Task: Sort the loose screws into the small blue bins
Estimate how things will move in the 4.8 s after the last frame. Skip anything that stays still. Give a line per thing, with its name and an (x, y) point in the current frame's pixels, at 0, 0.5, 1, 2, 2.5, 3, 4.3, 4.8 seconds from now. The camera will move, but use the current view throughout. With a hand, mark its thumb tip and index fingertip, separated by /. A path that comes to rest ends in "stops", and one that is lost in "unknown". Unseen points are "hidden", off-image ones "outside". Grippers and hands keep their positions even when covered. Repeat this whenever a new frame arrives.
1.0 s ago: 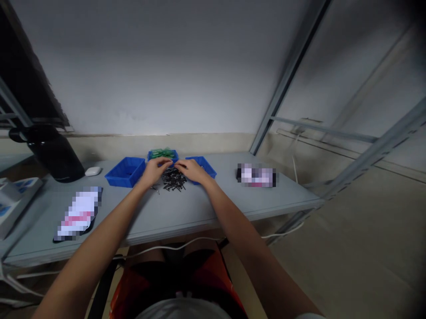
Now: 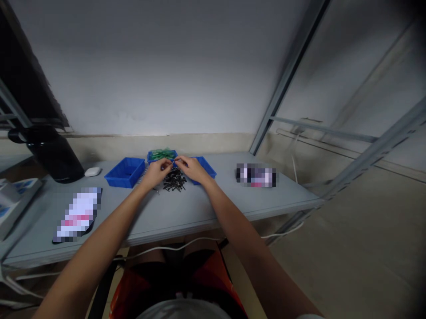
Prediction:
small bunch of silver screws: (175, 160) (175, 163) (175, 163) (179, 160) (174, 169) (178, 161) stops
right hand: (176, 162)/(173, 163) (176, 165)/(173, 167) (176, 165)/(173, 167) (179, 161)/(176, 163) (173, 170)/(172, 172) (177, 162)/(175, 164) stops

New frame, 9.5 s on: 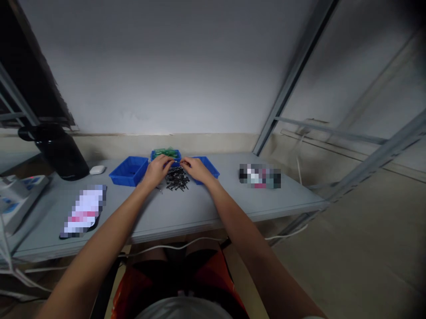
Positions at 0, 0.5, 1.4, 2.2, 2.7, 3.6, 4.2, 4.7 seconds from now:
small bunch of silver screws: (182, 162) (183, 159) (178, 166) (180, 160) (181, 164) (195, 159) hidden hidden
left hand: (173, 162)/(174, 162) (173, 165)/(174, 165) (173, 161)/(175, 161) (175, 169)/(177, 170) (172, 162)/(174, 163) (157, 176)/(159, 178) (154, 189)/(158, 181) (163, 176)/(164, 176)
right hand: (180, 164)/(178, 166) (182, 160)/(179, 161) (179, 167)/(176, 169) (180, 161)/(177, 163) (181, 165)/(178, 168) (195, 158)/(193, 159) (188, 160)/(184, 161) (184, 163)/(181, 164)

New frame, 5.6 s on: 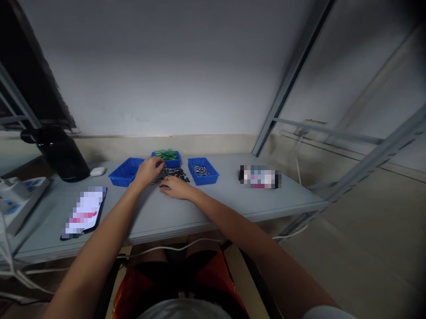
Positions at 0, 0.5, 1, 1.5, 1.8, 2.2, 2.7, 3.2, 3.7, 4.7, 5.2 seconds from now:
left hand: (163, 163)/(164, 164) (168, 159)/(169, 160) (172, 161)/(173, 161) (173, 163)/(174, 164) (173, 164)/(173, 165) (172, 165)/(173, 165) (170, 164)/(171, 164) (170, 163)/(171, 164) (171, 164)/(173, 164) (173, 169)/(174, 170) (171, 169)/(173, 170)
right hand: (160, 191)/(158, 190) (176, 164)/(174, 162) (176, 164)/(173, 166) (174, 165)/(172, 167) (176, 163)/(173, 162) (177, 164)/(174, 166) (179, 161)/(176, 164) (178, 165)/(175, 168) (177, 168)/(173, 170) (177, 163)/(172, 165) (177, 163)/(174, 165)

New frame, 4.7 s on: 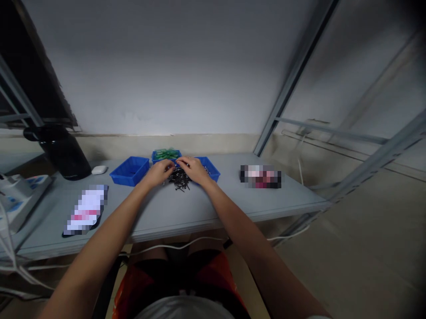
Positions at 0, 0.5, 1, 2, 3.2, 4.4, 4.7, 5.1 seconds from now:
left hand: (174, 167)/(176, 169) (173, 168)/(174, 169) (171, 165)/(173, 166) (170, 160)/(172, 160) (172, 159)/(174, 160) stops

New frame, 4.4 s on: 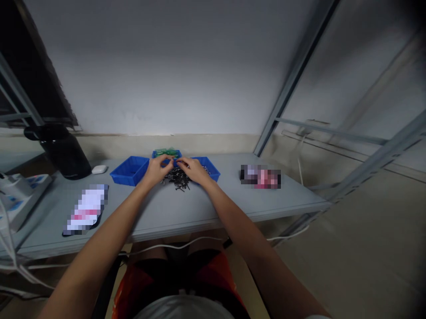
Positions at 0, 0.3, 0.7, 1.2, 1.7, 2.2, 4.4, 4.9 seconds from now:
left hand: (172, 161)/(175, 159) (173, 163)/(174, 164) (175, 162)/(176, 162) (176, 167)/(177, 167) (172, 164)/(174, 165) (174, 164)/(176, 165) (174, 168)/(176, 170) (174, 168)/(176, 170)
right hand: (178, 163)/(175, 163) (179, 162)/(176, 163) (177, 166)/(174, 169) (178, 164)/(175, 166) (181, 161)/(179, 163) (177, 168)/(176, 170) (274, 176)/(277, 168) (275, 183)/(277, 169)

